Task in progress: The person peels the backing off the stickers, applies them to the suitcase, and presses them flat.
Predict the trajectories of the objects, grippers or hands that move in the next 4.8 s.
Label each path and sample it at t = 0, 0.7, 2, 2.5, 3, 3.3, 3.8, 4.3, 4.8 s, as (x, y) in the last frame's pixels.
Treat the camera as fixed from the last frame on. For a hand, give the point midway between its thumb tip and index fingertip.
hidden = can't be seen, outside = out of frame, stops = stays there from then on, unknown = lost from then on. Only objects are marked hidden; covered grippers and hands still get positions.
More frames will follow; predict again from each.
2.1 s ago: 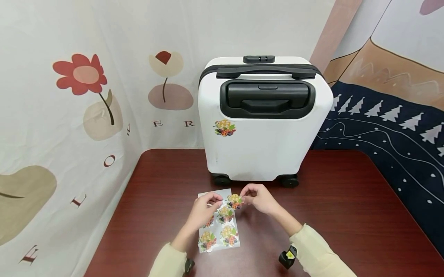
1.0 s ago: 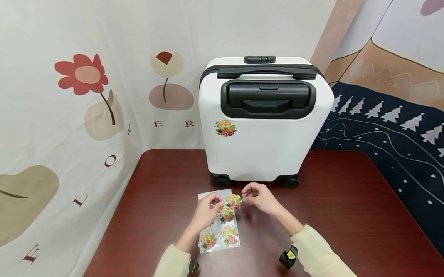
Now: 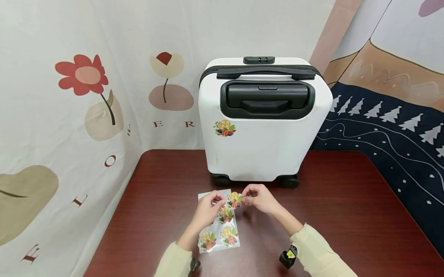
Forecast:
colorful fruit sticker: (235, 200) (237, 182) (249, 146) (251, 136) (252, 132) stops
left hand: (219, 201) (221, 183) (232, 146) (234, 135) (235, 132) stops
right hand: (238, 200) (239, 183) (254, 148) (256, 137) (257, 132) stops

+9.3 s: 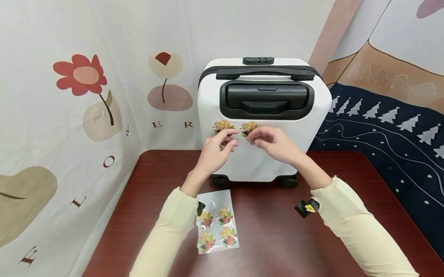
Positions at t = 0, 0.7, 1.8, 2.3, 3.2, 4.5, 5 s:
left hand: (231, 137) (233, 139) (235, 144) (223, 170) (208, 194) (190, 211) (191, 212)
right hand: (246, 140) (253, 138) (258, 136) (255, 161) (248, 196) (230, 212) (229, 212)

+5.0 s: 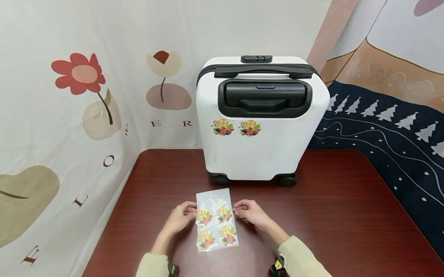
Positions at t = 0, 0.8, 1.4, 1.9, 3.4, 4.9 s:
colorful fruit sticker: (204, 217) (205, 216) (206, 217) (205, 218) (209, 211) (215, 209)
white sticker backing sheet: (216, 220) (217, 220) (218, 220) (218, 220) (222, 211) (227, 209)
left hand: (190, 211) (191, 208) (193, 210) (192, 212) (195, 203) (202, 201)
right hand: (228, 211) (229, 211) (229, 210) (230, 208) (234, 205) (221, 203)

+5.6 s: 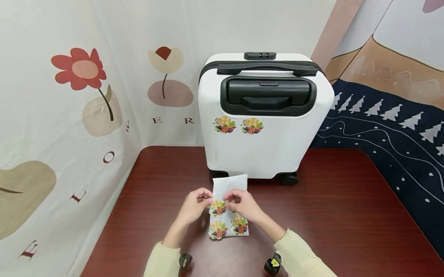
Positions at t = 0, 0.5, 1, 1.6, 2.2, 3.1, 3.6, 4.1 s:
colorful fruit sticker: (217, 208) (218, 209) (218, 210) (218, 211) (218, 211) (222, 208) (234, 202) (242, 197)
white sticker backing sheet: (230, 207) (230, 207) (230, 209) (229, 209) (228, 208) (222, 209) (214, 212) (213, 216)
left hand: (206, 200) (206, 200) (205, 201) (204, 202) (203, 202) (196, 203) (187, 207) (182, 210)
right hand: (220, 204) (219, 207) (218, 208) (218, 209) (217, 209) (223, 206) (235, 201) (243, 197)

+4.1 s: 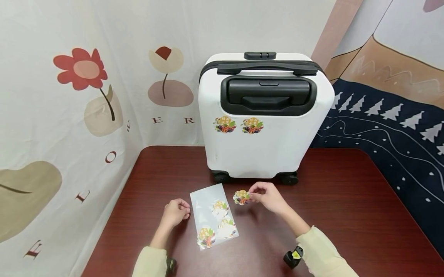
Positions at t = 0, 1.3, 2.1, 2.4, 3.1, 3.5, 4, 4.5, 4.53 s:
colorful fruit sticker: (242, 197) (243, 194) (246, 188) (248, 183) (253, 173) (256, 167) (264, 154) (272, 143) (273, 142)
left hand: (183, 210) (228, 196) (231, 190) (233, 185) (237, 174) (241, 168) (248, 154) (256, 144) (256, 144)
right hand: (243, 196) (244, 192) (246, 186) (249, 181) (254, 170) (258, 165) (268, 152) (276, 140) (277, 139)

